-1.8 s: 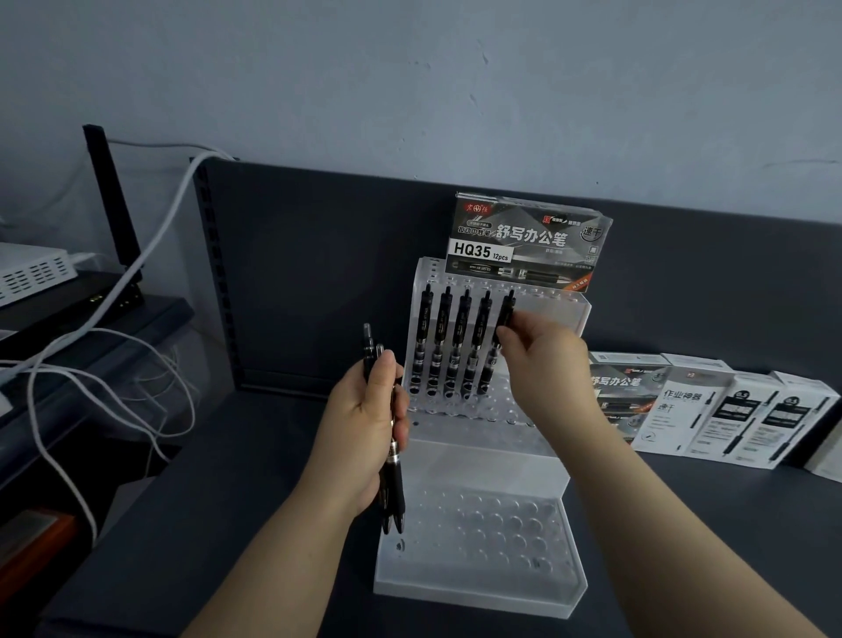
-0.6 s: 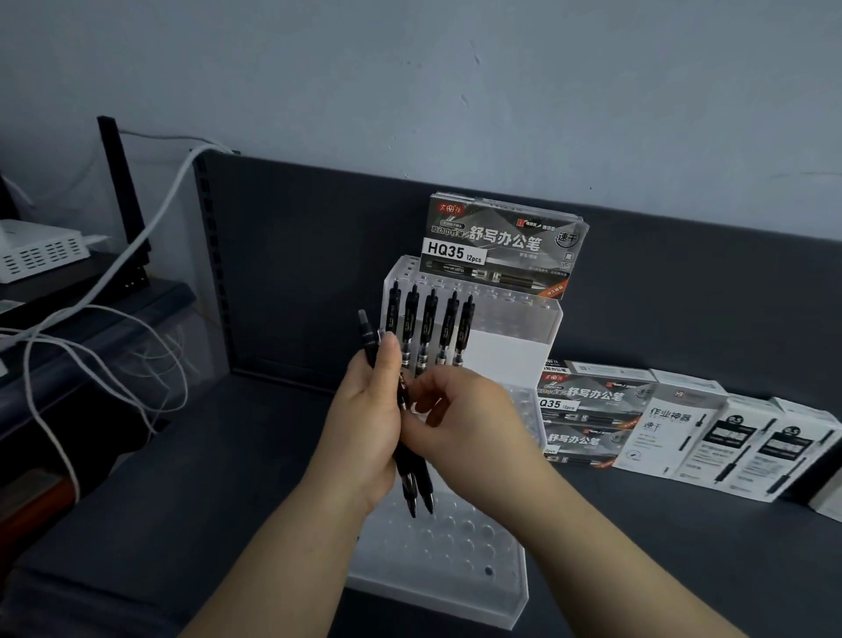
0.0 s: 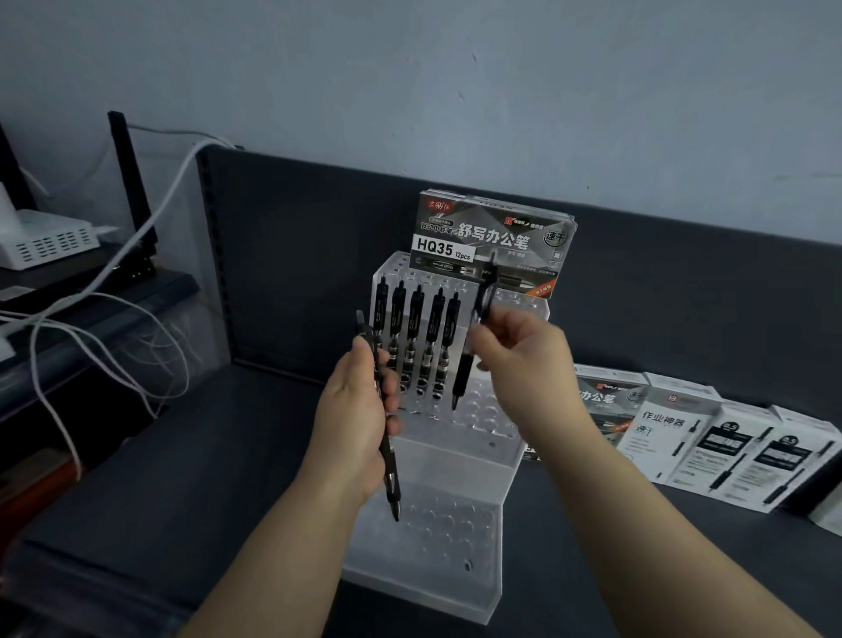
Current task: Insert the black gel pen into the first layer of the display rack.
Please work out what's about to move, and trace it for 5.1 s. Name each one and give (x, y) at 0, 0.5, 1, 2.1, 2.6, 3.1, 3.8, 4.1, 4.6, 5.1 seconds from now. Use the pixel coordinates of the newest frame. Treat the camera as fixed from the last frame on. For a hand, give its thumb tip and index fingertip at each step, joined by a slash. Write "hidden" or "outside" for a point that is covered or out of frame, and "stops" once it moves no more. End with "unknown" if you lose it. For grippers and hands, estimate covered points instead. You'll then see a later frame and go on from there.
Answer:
black gel pen: hidden hidden hidden (507, 327) (489, 350) stops
black gel pen: hidden hidden hidden (395, 414) (398, 414) (402, 414) (494, 357) (523, 331) (501, 357) (511, 358)
small bunch of black gel pens: (380, 418) (378, 416) (394, 408) hidden hidden hidden hidden hidden hidden hidden
left hand: (362, 335)/(395, 356) (367, 330)/(391, 353) (387, 334)/(407, 349) (412, 352)/(421, 333) (413, 354)/(418, 333) (417, 350)/(414, 331) (457, 330)/(459, 328) (462, 401)/(471, 390) (464, 405)/(469, 404) (459, 407)/(464, 408)
right hand: (472, 325)/(465, 315) (465, 331)/(467, 326) (454, 347)/(471, 341) (491, 322)/(508, 333) (481, 364)/(483, 366) (478, 362)/(492, 377) (474, 357)/(483, 360) (511, 332)/(514, 327) (497, 359)/(502, 363) (541, 418)/(540, 390)

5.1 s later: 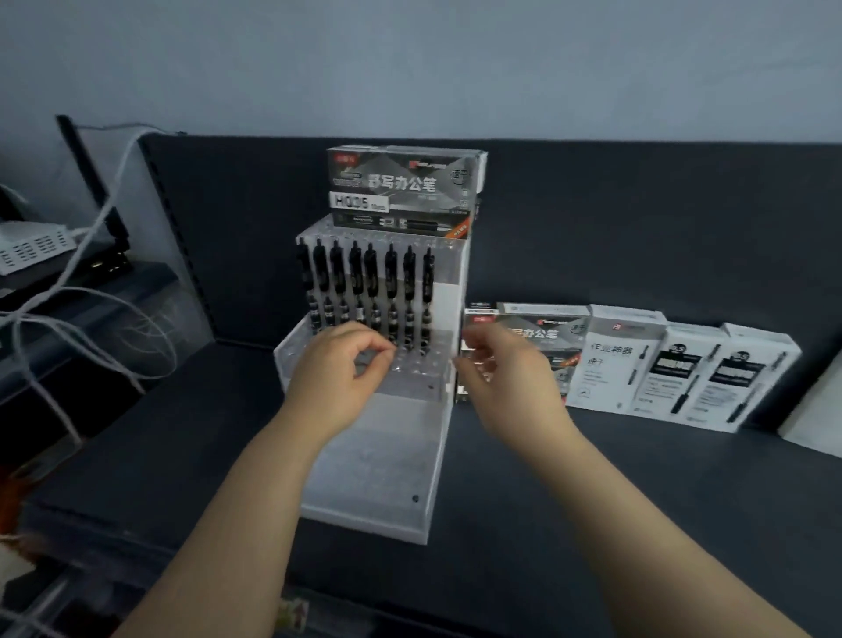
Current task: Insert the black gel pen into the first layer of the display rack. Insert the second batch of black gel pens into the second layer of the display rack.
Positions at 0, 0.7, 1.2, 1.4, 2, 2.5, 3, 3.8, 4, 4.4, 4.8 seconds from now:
left hand: (385, 353)/(393, 353) outside outside outside outside outside outside outside outside unknown
right hand: (456, 353)/(460, 328) outside unknown

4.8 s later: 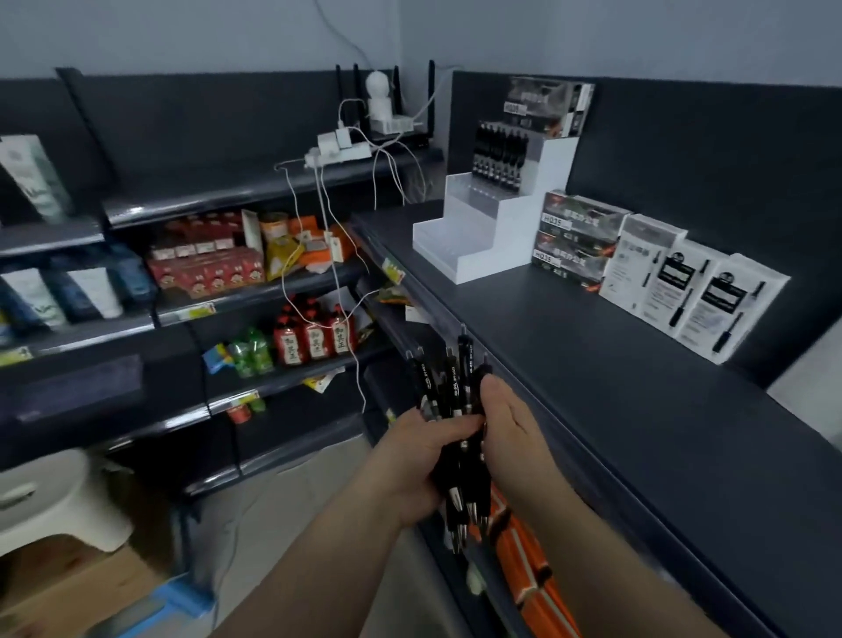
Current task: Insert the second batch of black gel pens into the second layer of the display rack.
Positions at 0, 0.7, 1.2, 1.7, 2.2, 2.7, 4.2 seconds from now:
black gel pen: hidden (433, 251) (459, 190) (531, 145) (529, 170) (519, 162) (519, 162)
bunch of black gel pens: (457, 437) (414, 258) (432, 204) (452, 192) (450, 188) (445, 180) (418, 182)
left hand: (482, 423)/(495, 411) (432, 248)/(436, 236) (446, 192)/(447, 191) (463, 178)/(465, 177) (462, 178)/(462, 176) (455, 171)/(453, 170) (426, 160)/(429, 167)
right hand: (484, 378)/(450, 399) (433, 235)/(426, 240) (464, 177)/(458, 184) (530, 137)/(536, 134) (529, 158)/(533, 165) (509, 153)/(518, 151) (468, 151)/(479, 153)

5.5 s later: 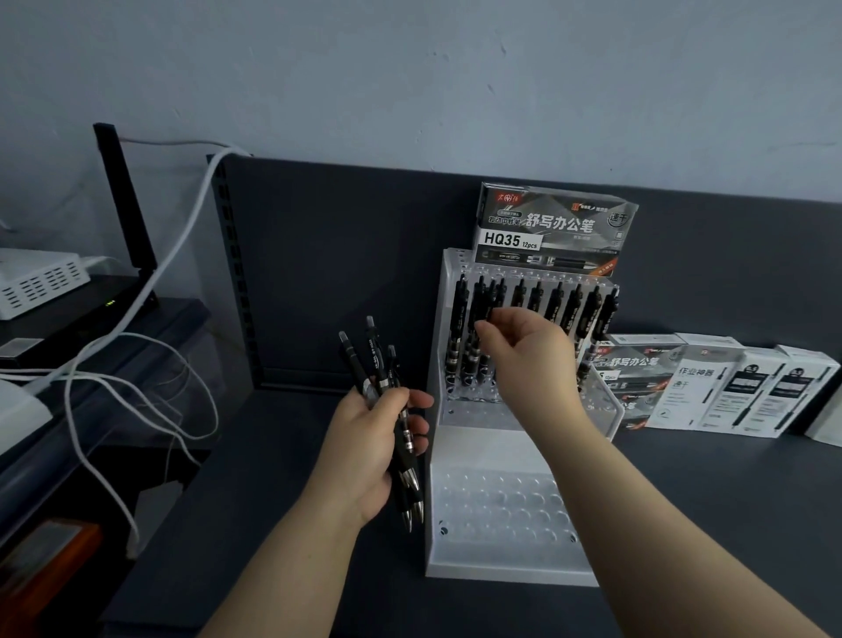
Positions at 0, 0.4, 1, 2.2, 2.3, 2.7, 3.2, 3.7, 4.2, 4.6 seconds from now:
black gel pen: hidden hidden (451, 383) (493, 339) stops
black gel pen: hidden hidden hidden hidden (450, 370) (508, 354) (520, 331) stops
black gel pen: hidden hidden hidden hidden hidden hidden hidden hidden (508, 389) (557, 336)
bunch of black gel pens: (391, 418) (396, 413) (423, 408) (422, 408) (426, 409) (430, 405) (427, 394) (444, 395) (496, 391) hidden
left hand: (409, 390)/(424, 391) (419, 381)/(423, 383) (454, 382)/(459, 364) (449, 375)/(456, 374) (459, 378)/(466, 374) (462, 375)/(474, 363) (440, 350)/(459, 335) (456, 355)/(470, 333) (513, 355)/(530, 336) (498, 352)/(507, 333)
right hand: (482, 316)/(486, 306) (476, 316)/(478, 313) (455, 354)/(451, 365) (498, 316)/(503, 314) (475, 341)/(473, 342) (524, 317)/(511, 323) (531, 308)/(529, 287) (519, 316)/(516, 319) (511, 381)/(499, 375) (553, 326)/(554, 333)

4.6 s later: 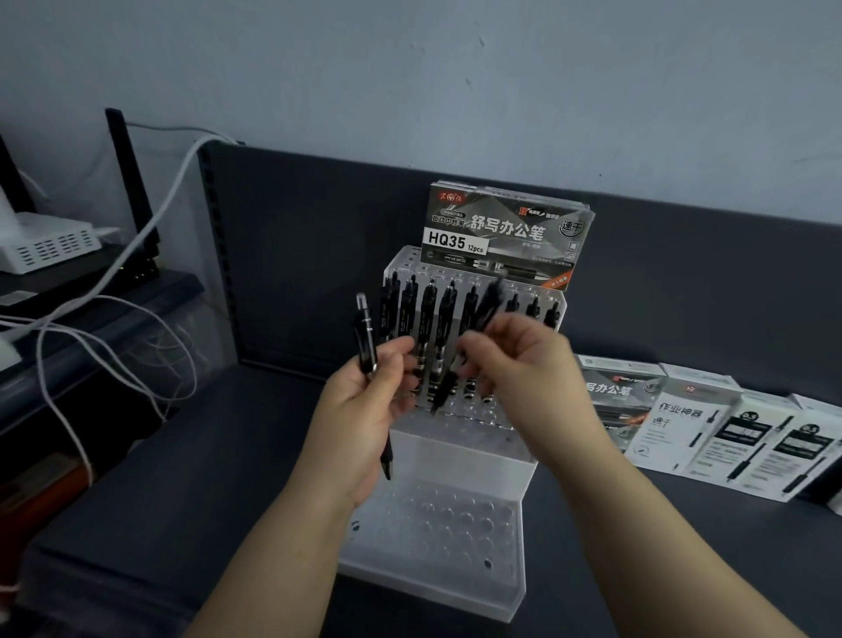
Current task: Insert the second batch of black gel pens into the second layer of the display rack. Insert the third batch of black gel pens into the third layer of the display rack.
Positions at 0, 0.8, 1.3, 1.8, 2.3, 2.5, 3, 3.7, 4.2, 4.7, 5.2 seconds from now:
black gel pen: (375, 387) (366, 394) (402, 389) (525, 314) (482, 348) (481, 350) (480, 350) hidden hidden hidden hidden
left hand: (400, 354)/(418, 337) (369, 353)/(390, 365) (417, 366)/(432, 359) (441, 375)/(449, 355) (437, 407)/(450, 392) (436, 410)/(451, 388) (440, 409)/(448, 381) outside outside outside outside
right hand: (464, 335)/(462, 342) (455, 342)/(472, 326) (442, 366)/(449, 358) (502, 325)/(511, 326) (476, 358)/(476, 355) (475, 360)/(478, 363) (479, 366)/(487, 359) outside outside outside outside

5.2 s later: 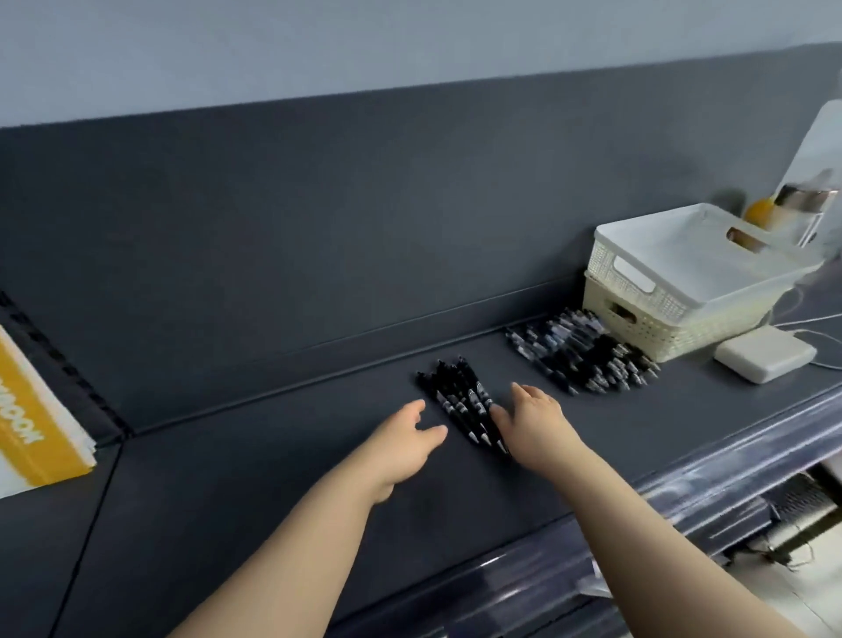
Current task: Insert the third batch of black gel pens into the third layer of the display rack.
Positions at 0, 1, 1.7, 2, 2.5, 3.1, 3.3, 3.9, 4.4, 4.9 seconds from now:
bunch of black gel pens: (463, 401) (247, 498) hidden hidden hidden hidden hidden hidden hidden hidden
left hand: (443, 428)/(421, 398) (243, 464)/(258, 447) unknown
right hand: (492, 405)/(511, 392) (249, 475)/(230, 474) unknown

